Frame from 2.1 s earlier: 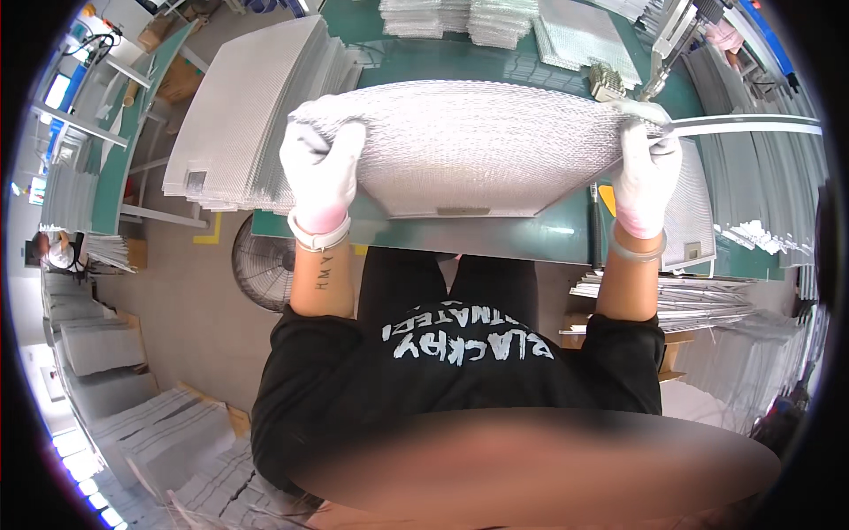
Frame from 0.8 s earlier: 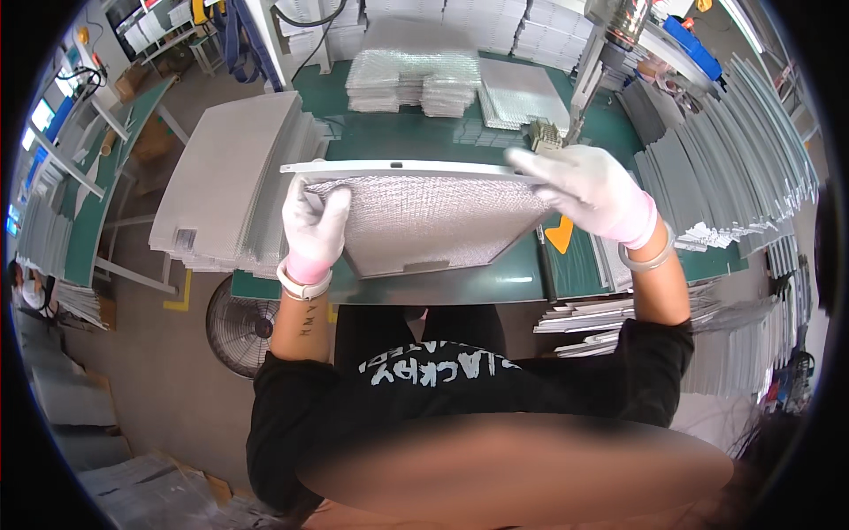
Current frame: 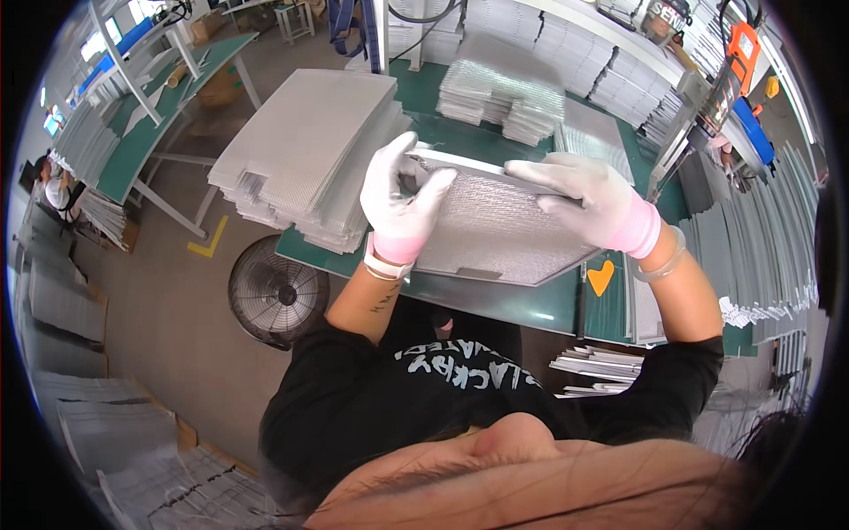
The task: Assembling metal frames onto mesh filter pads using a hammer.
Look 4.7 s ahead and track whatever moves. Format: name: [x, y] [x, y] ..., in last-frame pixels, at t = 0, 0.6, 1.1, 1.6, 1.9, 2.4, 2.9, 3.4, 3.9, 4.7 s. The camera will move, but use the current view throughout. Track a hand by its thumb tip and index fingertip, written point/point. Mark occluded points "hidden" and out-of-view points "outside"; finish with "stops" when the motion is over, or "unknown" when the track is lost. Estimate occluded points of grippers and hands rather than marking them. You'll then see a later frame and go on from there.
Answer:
metal-framed mesh filter: [497, 225] [489, 223] [513, 224] [461, 194] [487, 203] [485, 204] [494, 225] [523, 272] [568, 272] [473, 326]
hammer with yellow-green tip: [581, 294] [581, 294] [581, 294] [596, 280] [710, 276] [722, 271] [567, 286] hidden hidden [533, 291]
left hand: [451, 173]/[411, 135] [436, 162]/[417, 133] [424, 165]/[421, 140] [582, 254]/[603, 249] [593, 252]/[616, 204] [593, 243]/[612, 193] [483, 224]/[502, 216] [430, 143]/[466, 152] [503, 222]/[502, 201] [402, 318]/[393, 313]
right hand: [552, 207]/[513, 165] [549, 198]/[507, 158] [626, 214]/[627, 189] [596, 310]/[607, 287] [689, 334]/[714, 293] [674, 326]/[700, 289] [573, 312]/[580, 286] [603, 295]/[615, 271] [627, 318]/[649, 297] [539, 335]/[558, 307]

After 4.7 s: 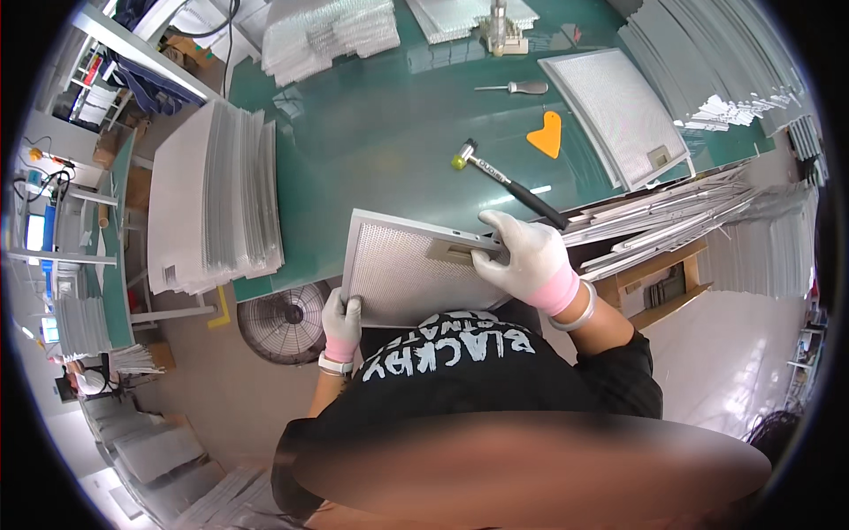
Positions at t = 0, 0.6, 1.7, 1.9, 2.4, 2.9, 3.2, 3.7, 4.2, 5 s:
metal-framed mesh filter: [418, 272] [424, 254] [490, 235] [492, 224] [566, 159] [623, 111] [620, 116] [621, 115] [573, 119] [465, 204]
left hand: [359, 295]/[355, 292] [366, 303]/[351, 285] [380, 214]/[376, 198] [376, 191]/[377, 178] [377, 133]/[379, 98] [205, 248]/[180, 253] [198, 246]/[173, 248] [170, 248]/[130, 246] [379, 219]/[365, 176] [335, 202]/[337, 149]
right hand: [484, 252]/[486, 212] [500, 225]/[495, 203] [589, 217]/[595, 183] [595, 213]/[600, 177] [646, 192]/[655, 171] [666, 156]/[677, 148] [658, 163]/[666, 160] [666, 167]/[670, 163] [661, 179]/[659, 162] [583, 181]/[576, 156]

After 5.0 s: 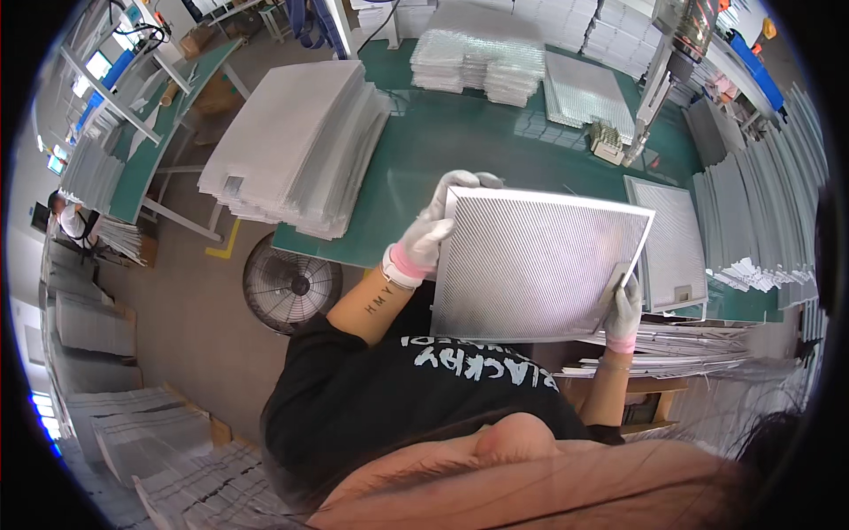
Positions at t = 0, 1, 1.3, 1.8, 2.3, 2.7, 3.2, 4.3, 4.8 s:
metal-framed mesh filter: [533, 265] [544, 256] [516, 241] [473, 140] [478, 141] [472, 144] [524, 230] [672, 244] [675, 248]
hammer with yellow-green tip: [587, 275] [587, 275] [587, 275] [575, 266] [596, 245] [592, 258] [573, 251] stops
fine notched mesh sheet: [276, 132] [276, 132] [276, 132] [276, 132] [276, 132] [276, 132] [276, 132] [281, 122] [283, 116]
left hand: [458, 211]/[476, 170] [478, 204]/[480, 163] [431, 270]/[460, 228] [533, 224]/[525, 214] [547, 215]/[532, 145] [542, 215]/[548, 163] [420, 164]/[447, 187] [273, 189]/[246, 178] [217, 153]/[212, 147]
right hand: [620, 289]/[623, 266] [625, 273]/[625, 256] [600, 221]/[597, 205] [585, 296]/[592, 287] [628, 306]/[632, 255] [614, 303]/[607, 266] [602, 274]/[619, 250] [679, 297]/[671, 301] [673, 305]/[683, 311]

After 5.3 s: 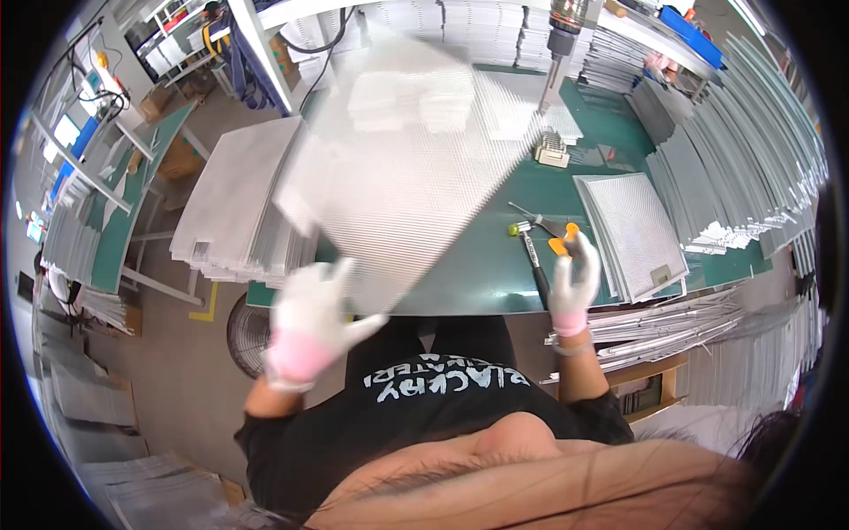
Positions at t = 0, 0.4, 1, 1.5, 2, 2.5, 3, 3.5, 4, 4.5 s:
fine notched mesh sheet: [405, 172] [413, 250] [428, 238] [428, 238] [428, 238] [428, 238] [428, 238] [428, 238] [428, 238] hidden
shiny notched mesh sheet: [414, 73] [414, 73] [406, 73] [408, 63] [424, 69] [418, 62] [425, 70] [421, 66] [420, 181] [430, 239]
left hand: [375, 315]/[345, 269] [407, 279]/[394, 252] [382, 94]/[360, 85] [351, 59]/[347, 47] [377, 89]/[375, 84] [369, 85]/[369, 81] [368, 90]/[366, 84] [365, 92]/[366, 84] [364, 228]/[354, 203] [384, 289]/[368, 265]
right hand: [560, 258]/[576, 232] [473, 237]/[468, 207] [450, 89]/[476, 83] [468, 58]/[500, 46] [478, 61]/[506, 45] [478, 60]/[502, 42] [480, 86]/[492, 67] [474, 74]/[496, 49] [492, 221]/[496, 180] [486, 287]/[491, 256]

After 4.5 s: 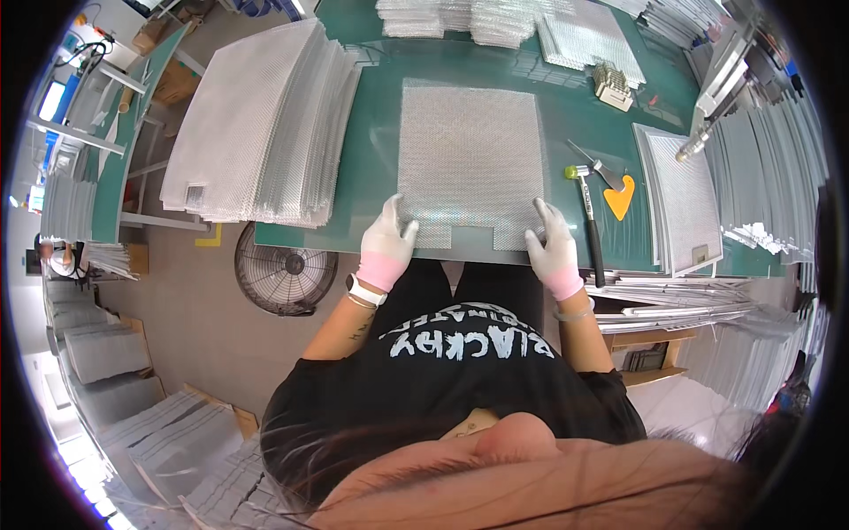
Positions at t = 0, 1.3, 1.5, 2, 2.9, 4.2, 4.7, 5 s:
silver notched mesh sheet: [588, 40] [600, 31] [599, 24] [601, 33] [456, 55] [481, 159] [480, 183] [472, 184]
gray plastic latch: hidden hidden hidden hidden hidden hidden [611, 113] [548, 196]
left hand: [415, 224]/[398, 195] [423, 222]/[424, 187] [403, 220]/[387, 174] [416, 226]/[400, 176] [450, 178]/[437, 142] [434, 201]/[425, 157] [451, 295]/[454, 272] [442, 264]/[455, 269]
right hand: [531, 233]/[541, 199] [573, 58]/[595, 59] [568, 30]/[595, 31] [579, 68]/[603, 65] [547, 213]/[591, 170] [595, 134]/[595, 124] [610, 119]/[613, 114] [543, 221]/[544, 200]

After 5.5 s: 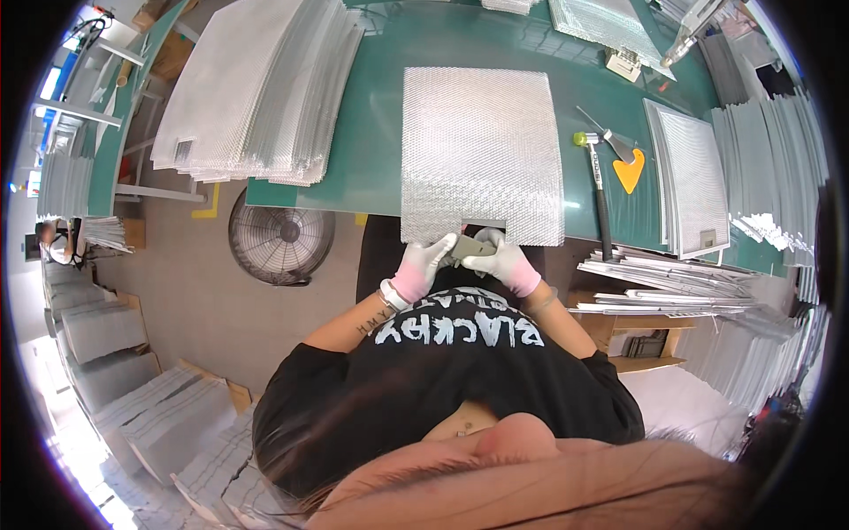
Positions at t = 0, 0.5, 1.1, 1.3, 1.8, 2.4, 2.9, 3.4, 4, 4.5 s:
silver notched mesh sheet: [480, 156] [477, 154] [474, 155] [472, 154] [476, 144] [479, 173] [485, 130] [480, 111] stops
gray plastic latch: [470, 248] [480, 244] [475, 243] [474, 249] [485, 230] [517, 255] [488, 198] [475, 170] stops
long metal frame strip: hidden hidden hidden hidden hidden hidden hidden hidden [652, 312] [461, 278]
left hand: [450, 240]/[459, 241] [450, 241]/[460, 237] [467, 242]/[470, 254] [464, 243]/[468, 254] [478, 230]/[486, 217] [512, 238]/[528, 205] [489, 188]/[511, 162] [492, 304]/[502, 296] [495, 286]/[505, 277] [316, 224]/[372, 224]
right hand: [465, 260]/[472, 245] [485, 245]/[480, 243] [493, 238]/[487, 244] [508, 233]/[501, 245] [482, 239]/[467, 241] [527, 242]/[518, 240] [523, 273]/[519, 261] [573, 306]/[570, 300] [573, 295]/[575, 287] [643, 297]/[625, 282]

